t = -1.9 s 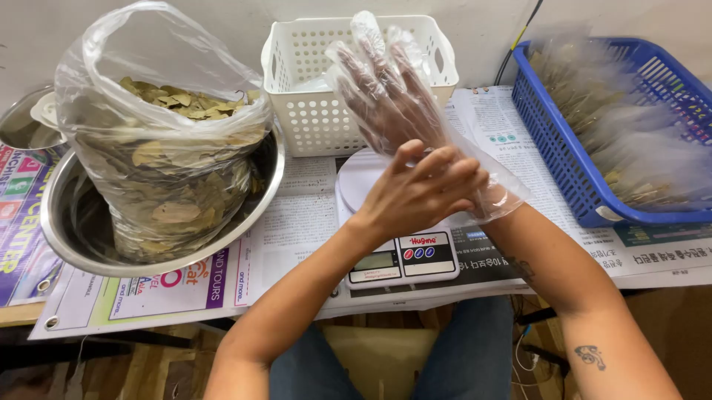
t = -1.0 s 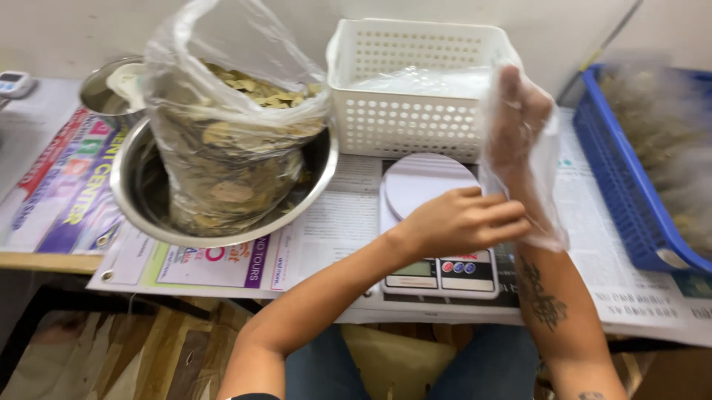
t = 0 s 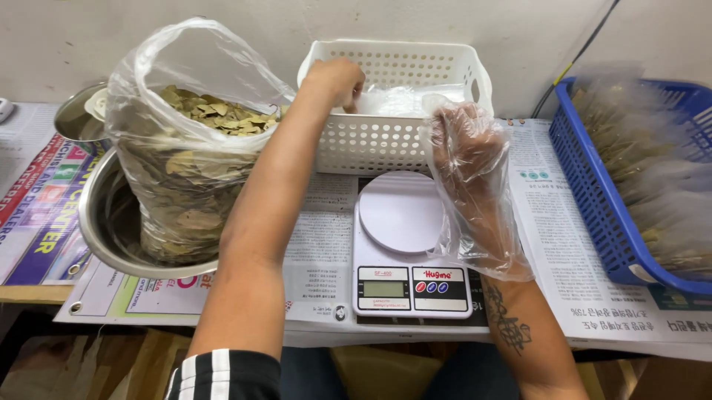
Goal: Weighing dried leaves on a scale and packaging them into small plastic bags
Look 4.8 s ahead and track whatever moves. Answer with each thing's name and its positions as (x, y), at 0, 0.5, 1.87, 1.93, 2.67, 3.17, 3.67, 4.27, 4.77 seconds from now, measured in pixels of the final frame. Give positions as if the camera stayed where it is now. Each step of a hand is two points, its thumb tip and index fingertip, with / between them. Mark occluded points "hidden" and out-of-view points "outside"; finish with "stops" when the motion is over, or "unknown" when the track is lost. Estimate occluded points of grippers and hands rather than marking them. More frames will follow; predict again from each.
small clear plastic bag: hidden (346, 65) (395, 135) (390, 141) (387, 128) (395, 141) (395, 148) (392, 145) (385, 156)
left hand: (354, 114)/(354, 99) (343, 46)/(337, 57) (382, 141)/(378, 126) (373, 130)/(377, 124) (377, 139)/(370, 135) (384, 148)/(375, 145) (377, 145)/(379, 142) (380, 153)/(373, 117) (389, 160)/(385, 131)
right hand: (433, 116)/(442, 122) (430, 123)/(441, 121) (408, 138)/(421, 137) (397, 138)/(412, 142) (406, 138)/(423, 124) (411, 140)/(424, 127) (413, 139)/(425, 139) (414, 133)/(426, 136) (389, 148)/(395, 144)

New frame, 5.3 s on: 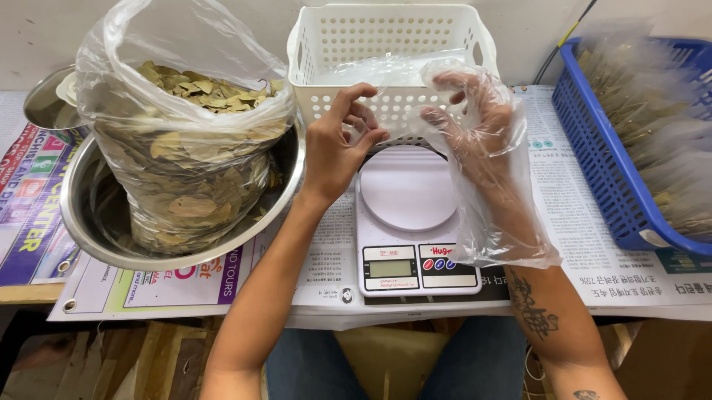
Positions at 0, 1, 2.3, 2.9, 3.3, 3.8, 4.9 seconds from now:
small clear plastic bag: (400, 113) (396, 147) (417, 177) (432, 190) (434, 189) (429, 188) (413, 151)
left hand: (390, 132)/(374, 93) (412, 176)/(394, 98) (422, 213)/(428, 144) (425, 233)/(429, 150) (420, 213)/(420, 171) (421, 201)/(409, 171) (392, 152)/(387, 151)
right hand: (422, 108)/(437, 84) (407, 149)/(403, 158) (434, 191)/(424, 185) (464, 274)/(453, 257) (486, 264)/(478, 252) (477, 272)/(462, 260) (467, 297)/(427, 270)

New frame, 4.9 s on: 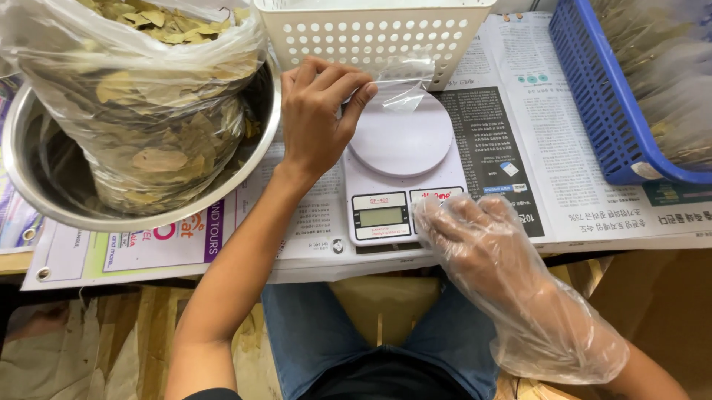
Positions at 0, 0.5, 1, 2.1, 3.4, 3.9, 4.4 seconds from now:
small clear plastic bag: (398, 84) (402, 85) (408, 110) (374, 96) (176, 72) (170, 76) (164, 84)
left hand: (375, 86)/(370, 86) (380, 86)/(376, 80) (394, 112)/(389, 98) (419, 135)/(411, 133) (125, 56)/(112, 56) (107, 60)/(105, 68) (94, 66)/(99, 78)
right hand: (456, 236)/(415, 212) (467, 207)/(466, 179) (494, 10)/(489, 13) outside (179, 38)/(171, 34) (186, 48)/(194, 57) (201, 49)/(213, 65)

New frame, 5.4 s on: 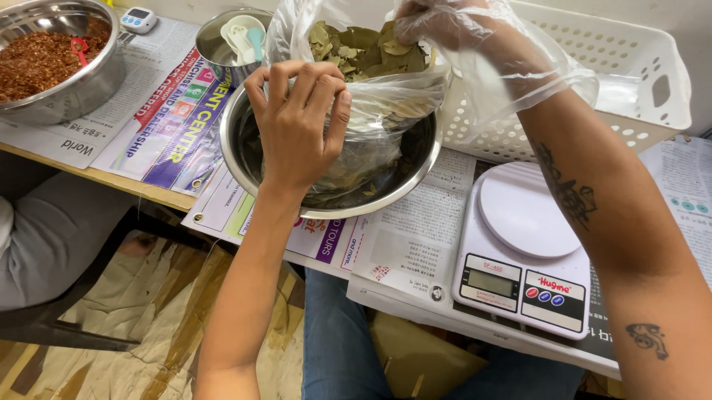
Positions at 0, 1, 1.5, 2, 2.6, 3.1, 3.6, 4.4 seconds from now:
small clear plastic bag: (380, 102) (390, 104) (379, 98) (476, 117) (553, 204) (548, 204) (554, 200) (562, 189)
bunch of dried bay leaves: (400, 44) (387, 43) (382, 37) (499, 106) (681, 212) (642, 213) (617, 207) (568, 188)
left hand: (344, 89)/(340, 96) (349, 100)/(349, 101) (340, 88)/(333, 85) (448, 131)/(450, 107) (545, 206)/(540, 187) (527, 196)/(533, 190) (535, 196)/(534, 192) (546, 181)/(543, 183)
right hand: (398, 41)/(394, 29) (388, 24)/(380, 19) (391, 13)/(391, 12) (614, 33)/(598, 22) (709, 220)/(711, 215) (660, 219)/(669, 209) (640, 208)/(642, 200) (574, 178)/(594, 179)

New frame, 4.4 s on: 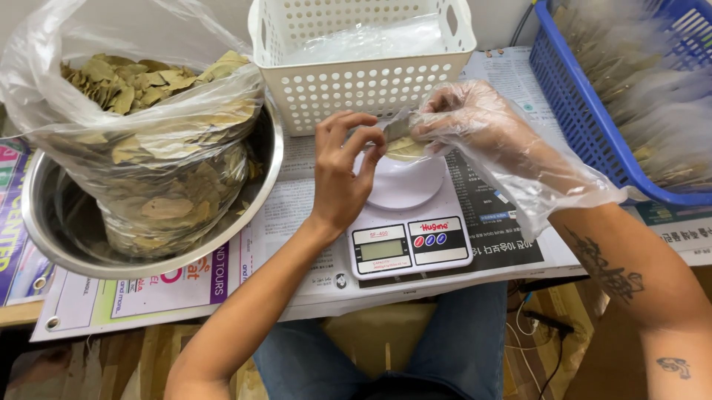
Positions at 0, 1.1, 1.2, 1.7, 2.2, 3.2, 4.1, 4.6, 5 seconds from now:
small clear plastic bag: (398, 144) (388, 140) (389, 139) (381, 140) (376, 136) hidden hidden hidden hidden
bunch of dried bay leaves: (405, 141) (385, 140) (386, 139) (376, 142) (374, 141) hidden hidden hidden hidden
left hand: (383, 142)/(380, 146) (376, 135)/(373, 137) (374, 136)/(373, 137) (367, 137)/(365, 134) (359, 129)/(357, 136) (350, 149)/(344, 156) (354, 132)/(352, 139) (352, 138)/(349, 147) (355, 127)/(355, 135)
right hand: (405, 131)/(421, 125) (420, 128)/(413, 129) (422, 118)/(419, 115) (409, 67)/(409, 79) (185, 19)/(202, 15) (150, 88)/(106, 88) (193, 48)/(202, 56) (167, 95)/(167, 101) (159, 73)/(165, 72)

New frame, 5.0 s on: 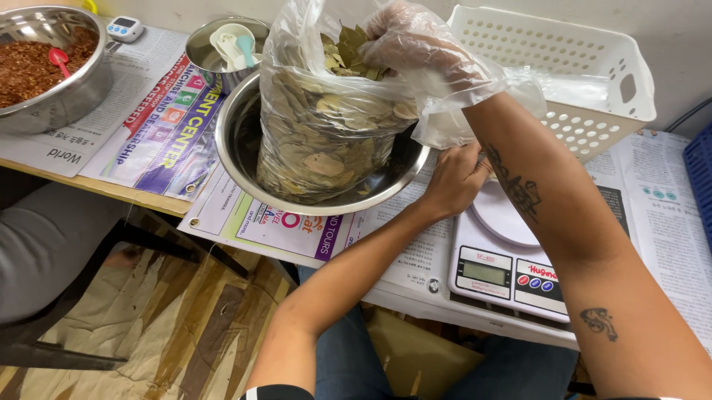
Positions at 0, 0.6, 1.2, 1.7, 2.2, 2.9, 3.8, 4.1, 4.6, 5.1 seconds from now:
small clear plastic bag: hidden (501, 173) (500, 172) (510, 171) (511, 171) (520, 168) (515, 170) stops
bunch of dried bay leaves: hidden (498, 173) (498, 173) (502, 173) (501, 172) (511, 168) (503, 175) (502, 174) (504, 174) (507, 171)
bunch of darker dried bay leaves: (355, 47) (372, 54) (373, 77) (397, 64) (410, 35) (616, 136) (552, 171) (542, 163) (528, 165) (528, 162)
left hand: (493, 157)/(485, 164) (494, 155)/(493, 159) (496, 153)/(492, 158) (496, 152)/(484, 133) (497, 153)/(492, 143) (501, 150)/(494, 153) (497, 150)/(494, 150) (498, 146)/(497, 147) (498, 149)/(497, 151) (496, 147)/(490, 150)
right hand: (363, 61)/(373, 62) (387, 31)/(369, 37) (381, 94)/(357, 86) (400, 81)/(391, 72) (420, 32)/(412, 28) (626, 138)/(623, 131) (553, 159)/(565, 163) (548, 151)/(551, 153) (560, 160)/(536, 154) (558, 136)/(555, 134)

